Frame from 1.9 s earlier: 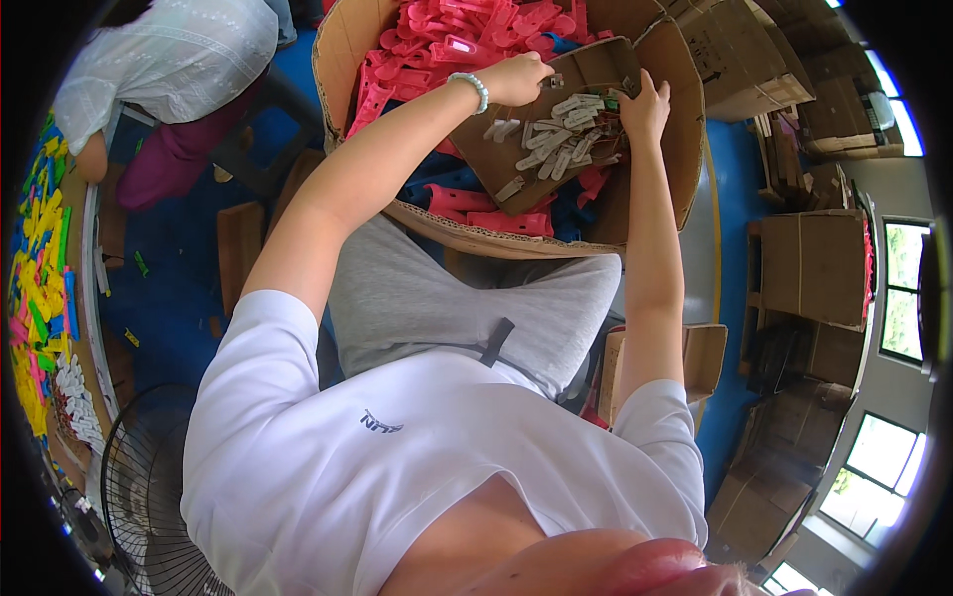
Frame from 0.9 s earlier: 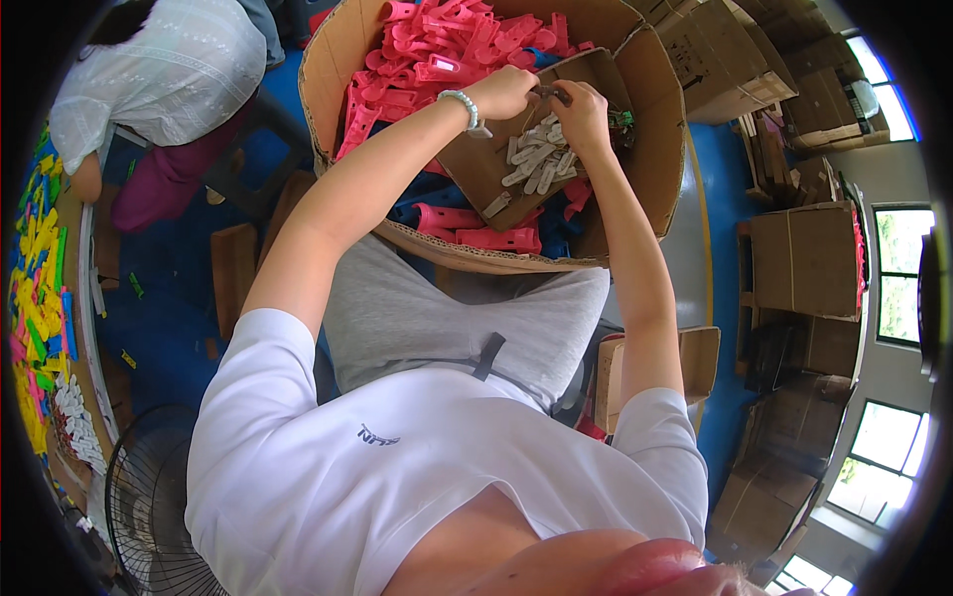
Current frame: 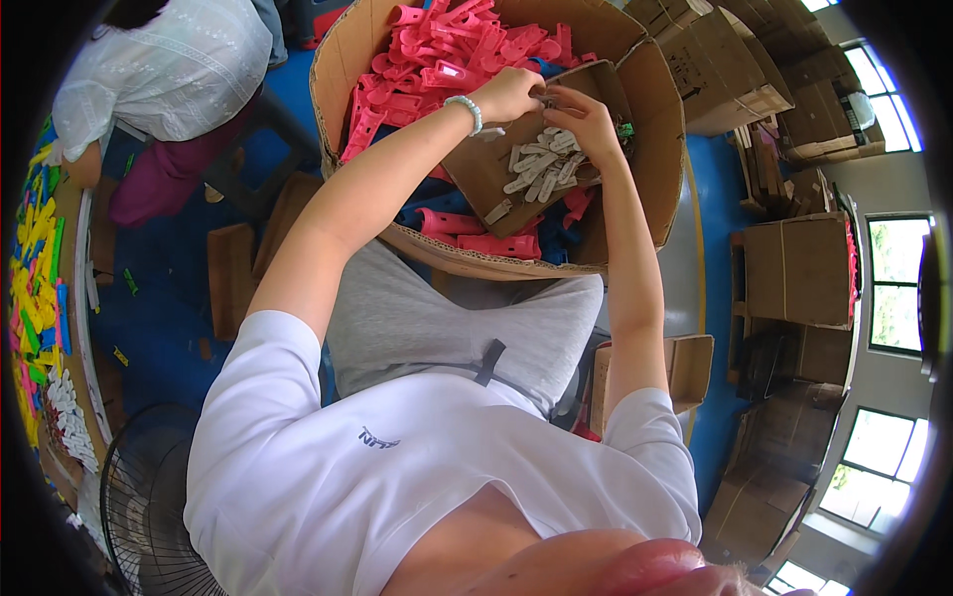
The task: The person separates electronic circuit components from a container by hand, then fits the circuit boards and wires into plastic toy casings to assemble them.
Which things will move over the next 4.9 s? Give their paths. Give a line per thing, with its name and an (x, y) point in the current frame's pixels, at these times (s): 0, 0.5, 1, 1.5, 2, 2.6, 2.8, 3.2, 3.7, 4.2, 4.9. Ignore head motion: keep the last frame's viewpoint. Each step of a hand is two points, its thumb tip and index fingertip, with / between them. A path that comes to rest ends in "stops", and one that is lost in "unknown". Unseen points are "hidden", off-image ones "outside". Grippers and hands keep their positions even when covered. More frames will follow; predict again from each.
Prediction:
pink plastic toy casing: hidden hidden hidden hidden hidden (472, 40) (488, 45) (477, 81) (493, 53) (516, 37) (503, 61)
green circuit board with wires and white tab: hidden hidden hidden hidden hidden hidden hidden hidden (541, 119) (527, 83) (530, 82)
left hand: (537, 106)/(541, 97) (531, 104)/(533, 101) (538, 101)/(527, 100) (537, 98)/(536, 88) (496, 46)/(498, 13) (421, 160)/(422, 132) (421, 84)/(394, 46) (501, 42)/(506, 40) (522, 64)/(513, 33) (519, 85)/(508, 50) (491, 43)/(508, 52)
right hand: (549, 112)/(551, 91) (547, 112)/(551, 96) (545, 106)/(547, 98) (617, 128)/(644, 112) (521, 83)/(519, 65) (476, 28)/(476, 8) (523, 15)/outside (567, 64)/(572, 48) (542, 127)/(539, 106) (535, 81)/(531, 73) (539, 85)/(538, 73)

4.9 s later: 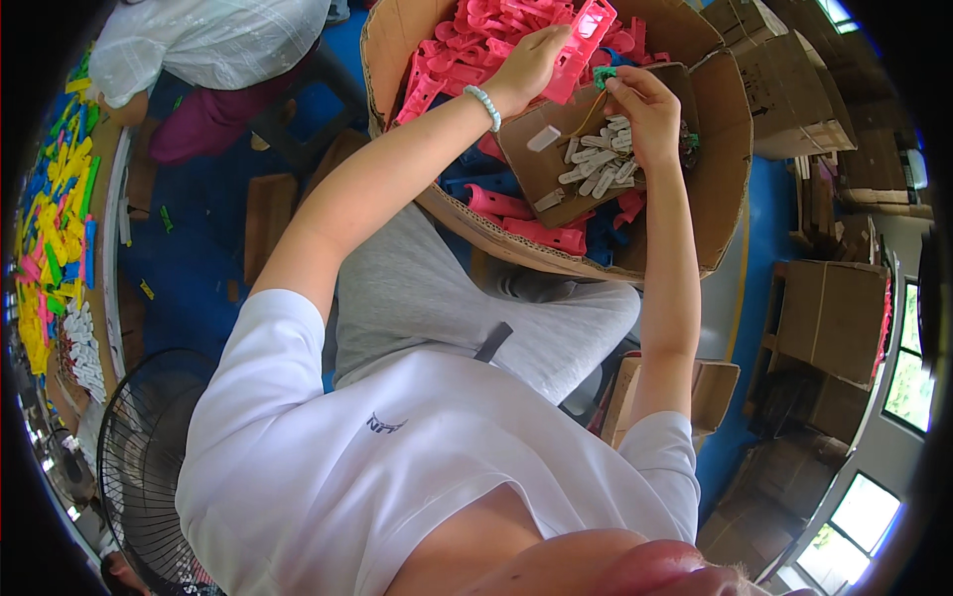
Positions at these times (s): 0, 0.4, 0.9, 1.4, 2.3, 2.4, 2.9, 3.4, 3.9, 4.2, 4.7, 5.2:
pink plastic toy casing: (578, 49) (596, 57) (601, 56) (604, 57) (613, 62) (617, 63) (621, 67) (622, 71) (567, 55) (566, 44) (546, 47) (592, 91)
green circuit board with wires and white tab: (603, 76) (581, 80) (586, 77) (589, 76) (608, 80) (609, 79) (615, 83) (615, 85) (564, 65) (563, 56) (547, 67) (578, 106)
left hand: (567, 29)/(584, 42) (584, 47)/(590, 36) (586, 56)/(591, 37) (587, 59)/(593, 39) (592, 51)/(602, 41) (590, 52)/(602, 43) (581, 47)/(595, 43) (583, 45)/(594, 54) (569, 29)/(591, 45) (563, 15)/(592, 41) (545, 20)/(552, 38) (596, 64)/(602, 95)
right hand: (613, 81)/(613, 68) (603, 80)/(603, 68) (606, 78)/(614, 68) (606, 75)/(616, 66) (628, 77)/(624, 62) (631, 78)/(627, 62) (636, 81)/(631, 63) (640, 82)/(635, 63) (623, 86)/(619, 72) (564, 124)/(556, 107) (629, 75)/(632, 61) (660, 79)/(662, 64)

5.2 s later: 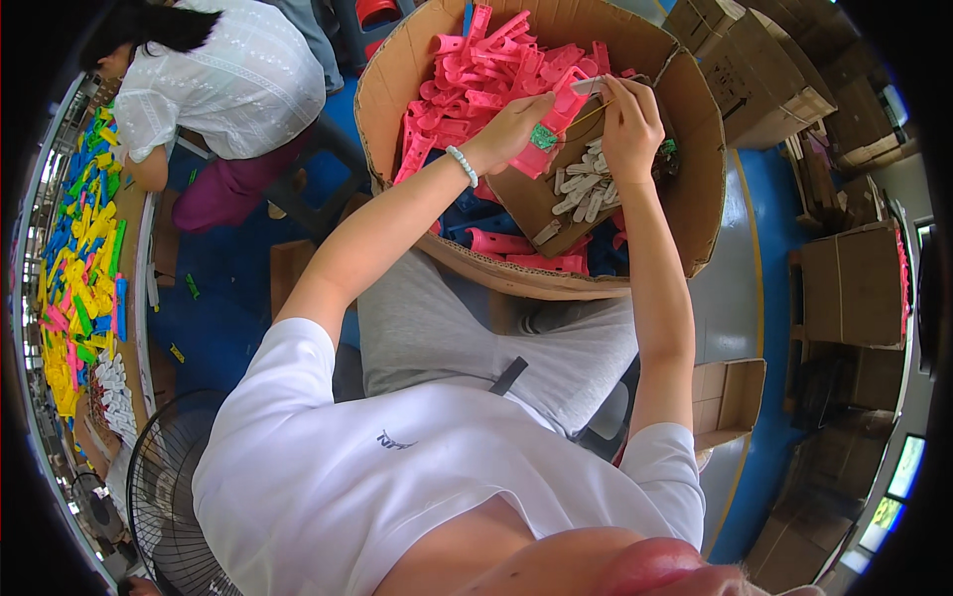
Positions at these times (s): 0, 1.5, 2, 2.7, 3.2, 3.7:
pink plastic toy casing: (554, 121) (579, 202) (592, 234) (611, 230) (579, 194) (703, 333)
green circuit board with wires and white tab: (543, 137) (557, 236) (546, 275) (574, 273) (573, 245) (687, 362)
left hand: (551, 95)/(565, 122) (552, 172)/(596, 206) (562, 249)/(551, 247) (586, 243)/(579, 243) (567, 195)/(589, 214) (614, 294)/(626, 270)
right hand: (610, 94)/(607, 79) (612, 133)/(612, 120) (577, 245)/(586, 213) (608, 228)/(621, 201) (570, 276)/(580, 265) (667, 369)/(686, 371)

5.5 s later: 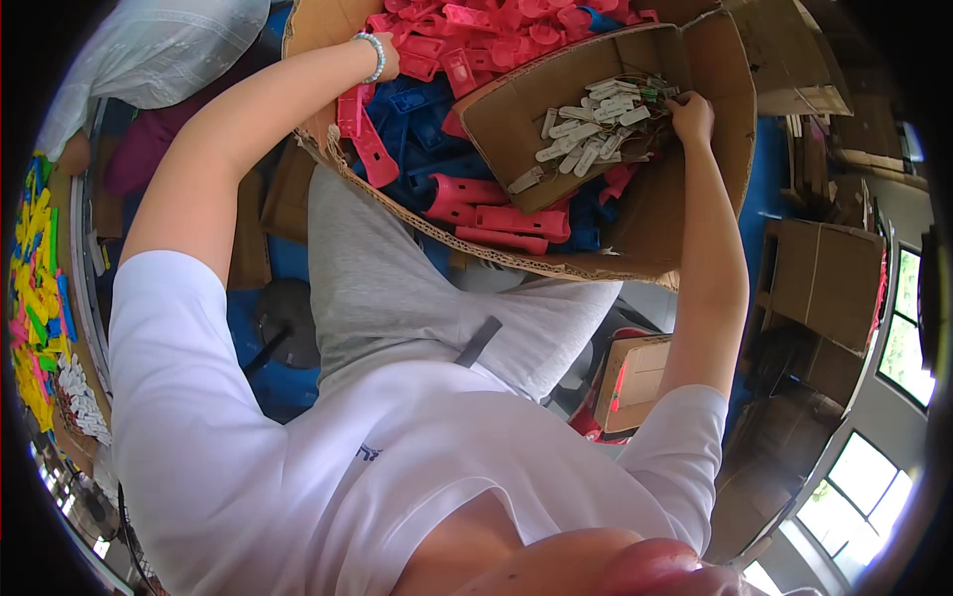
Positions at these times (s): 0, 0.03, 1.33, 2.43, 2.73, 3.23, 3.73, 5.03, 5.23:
pink plastic toy casing: hidden hidden outside outside outside outside (582, 7) outside outside
green circuit board with wires and white tab: (670, 95) (669, 93) (599, 33) (585, 46) (577, 39) (558, 33) (561, 33) (541, 7) (540, 11)
left hand: (372, 72)/(375, 75) (363, 75)/(365, 77) (598, 50)/(594, 11) (575, 42)/(575, 7) (565, 30)/outside outside (557, 8)/outside outside outside
right hand: (669, 94)/(682, 90) (668, 92)/(681, 89) (600, 57)/(606, 25) (607, 51)/(604, 39) (603, 49)/(597, 38) (585, 35)/(577, 25) (587, 37)/(583, 30) (574, 93)/(568, 71) (592, 89)/(588, 58)

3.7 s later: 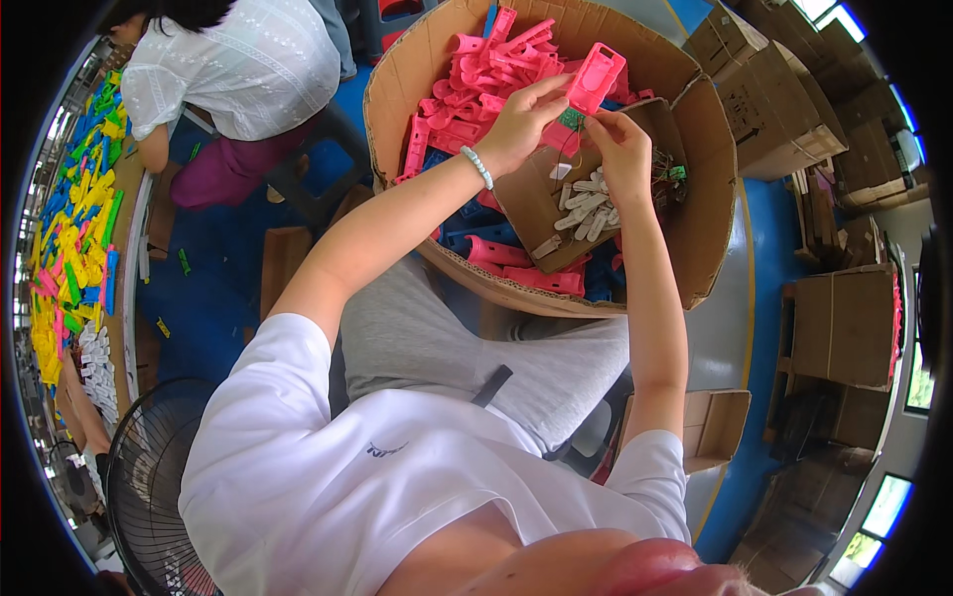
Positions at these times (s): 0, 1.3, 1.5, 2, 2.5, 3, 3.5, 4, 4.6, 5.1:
pink plastic toy casing: (584, 95) (543, 71) (548, 69) (560, 101) (583, 138) (594, 131) (597, 141) (597, 124) (619, 127) (733, 256)
green circuit board with wires and white tab: (570, 118) (555, 98) (554, 101) (555, 124) (571, 154) (579, 152) (579, 160) (569, 147) (581, 154) (708, 250)
left hand: (565, 97)/(573, 78) (559, 82)/(541, 48) (558, 84)/(545, 54) (563, 98)/(568, 99) (586, 121)/(602, 127) (589, 123)/(606, 128) (588, 110)/(609, 139) (583, 112)/(578, 122) (588, 126)/(576, 125) (588, 130)/(592, 118)
right hand: (589, 119)/(587, 114) (582, 166)/(578, 149) (594, 161)/(591, 136) (630, 119)/(636, 114) (636, 106)/(642, 99) (631, 118)/(638, 93) (632, 116)/(631, 107) (609, 126)/(602, 109) (608, 122)/(618, 103) (745, 262)/(763, 252)

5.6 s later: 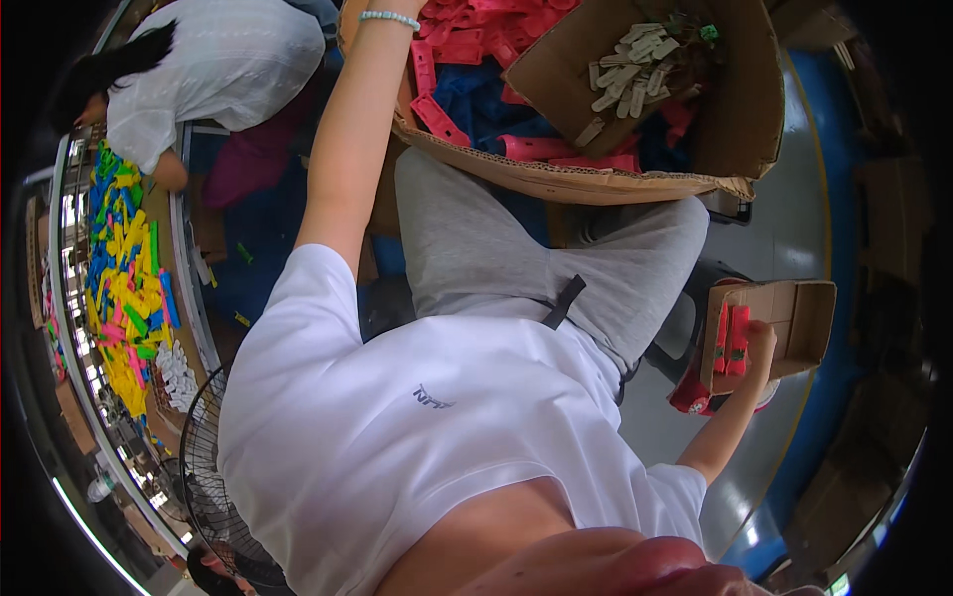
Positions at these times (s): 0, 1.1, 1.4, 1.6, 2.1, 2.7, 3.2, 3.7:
green circuit board with wires and white tab: (709, 33) (711, 36) (699, 38) (720, 40) outside outside outside outside
right hand: (749, 330)/(750, 322) (725, 26)/(727, 28) (693, 35)/(697, 32) (716, 37)/(721, 35) outside outside outside outside

